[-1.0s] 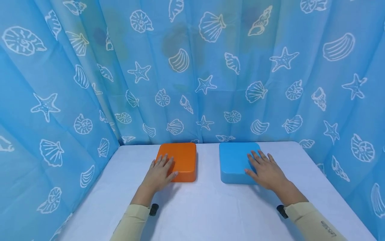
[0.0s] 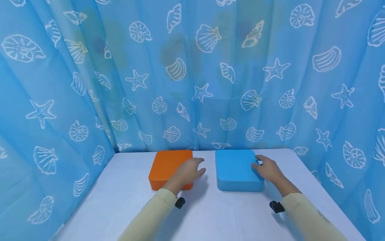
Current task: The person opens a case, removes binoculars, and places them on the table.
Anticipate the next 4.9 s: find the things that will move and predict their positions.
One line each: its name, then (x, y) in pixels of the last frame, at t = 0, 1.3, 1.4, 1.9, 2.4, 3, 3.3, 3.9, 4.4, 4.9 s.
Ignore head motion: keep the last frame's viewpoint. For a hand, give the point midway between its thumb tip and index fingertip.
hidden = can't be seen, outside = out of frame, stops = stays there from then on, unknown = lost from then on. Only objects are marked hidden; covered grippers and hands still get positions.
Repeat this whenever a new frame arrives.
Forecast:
left hand: (207, 163) (216, 155) (215, 156) (216, 156) (216, 158) (214, 157) (216, 159) stops
right hand: (254, 158) (260, 154) (261, 154) (262, 154) (258, 158) (257, 156) (256, 159) (253, 162) (253, 159) (253, 157)

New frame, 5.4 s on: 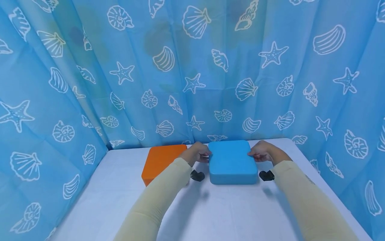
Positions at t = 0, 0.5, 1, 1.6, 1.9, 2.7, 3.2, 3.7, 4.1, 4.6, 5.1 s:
blue case lid: (232, 157) (231, 156) (232, 158) (234, 171) (235, 182) (236, 204) (236, 208) (239, 215) (240, 218) stops
left hand: (212, 151) (211, 150) (211, 150) (211, 161) (211, 170) (211, 187) (209, 191) (213, 198) (214, 201) (214, 203) (212, 182)
right hand: (249, 152) (249, 149) (250, 150) (252, 159) (255, 169) (257, 189) (256, 194) (261, 202) (262, 204) (261, 203) (261, 189)

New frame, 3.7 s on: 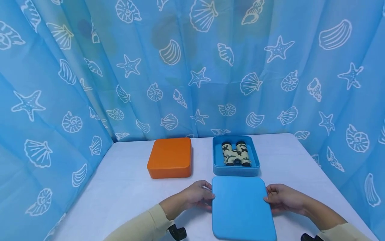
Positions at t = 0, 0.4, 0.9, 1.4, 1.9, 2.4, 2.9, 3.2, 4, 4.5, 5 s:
camouflage binoculars: (236, 154) (236, 154) (236, 154) (236, 154) (236, 154) (235, 155) (233, 155) (233, 152) (260, 142) (275, 147) (279, 152)
left hand: (217, 190) (218, 192) (217, 194) (216, 175) (223, 155) stops
right hand: (263, 193) (264, 196) (263, 195) (264, 181) (248, 155) (236, 154) (234, 153) (235, 150) (260, 141) (275, 146) (279, 151)

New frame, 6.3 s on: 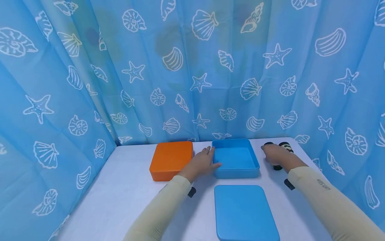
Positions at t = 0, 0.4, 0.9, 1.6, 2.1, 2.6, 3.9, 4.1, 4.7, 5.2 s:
orange case lid: (172, 157) (172, 157) (172, 157) (172, 156) (172, 156) (173, 156) (170, 162) (170, 164) (169, 173) (166, 186)
left hand: (219, 153) (194, 151) (165, 153) (160, 154) (158, 150) (160, 152) (158, 159) (158, 161) (155, 167) (151, 178)
right hand: (264, 152) (239, 150) (209, 150) (195, 149) (197, 148) (195, 151) (193, 155) (193, 157) (192, 165) (192, 177)

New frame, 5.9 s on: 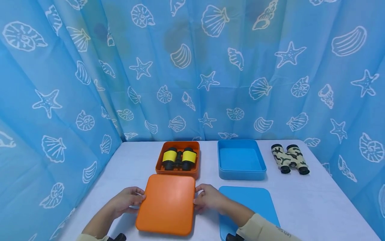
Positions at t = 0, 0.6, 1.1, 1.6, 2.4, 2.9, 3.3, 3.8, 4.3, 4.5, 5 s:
yellow and black binoculars: (179, 159) (179, 159) (179, 159) (179, 159) (179, 159) (179, 159) (174, 156) (174, 156) (173, 157) stops
left hand: (151, 192) (152, 198) (154, 200) (155, 200) (166, 163) (170, 157) stops
right hand: (196, 194) (194, 200) (193, 200) (192, 203) (190, 168) (185, 158) (180, 158) stops

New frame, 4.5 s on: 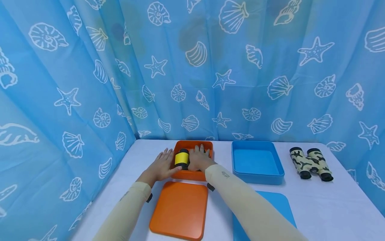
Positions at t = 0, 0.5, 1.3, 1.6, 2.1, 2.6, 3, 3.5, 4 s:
yellow and black binoculars: (188, 159) (188, 159) (194, 151) (202, 154) (220, 159) (242, 165) (259, 169) (287, 180) (310, 194)
right hand: (193, 158) (192, 157) (197, 149) (204, 153) (221, 157) (241, 162) (259, 166) (286, 177) (307, 192)

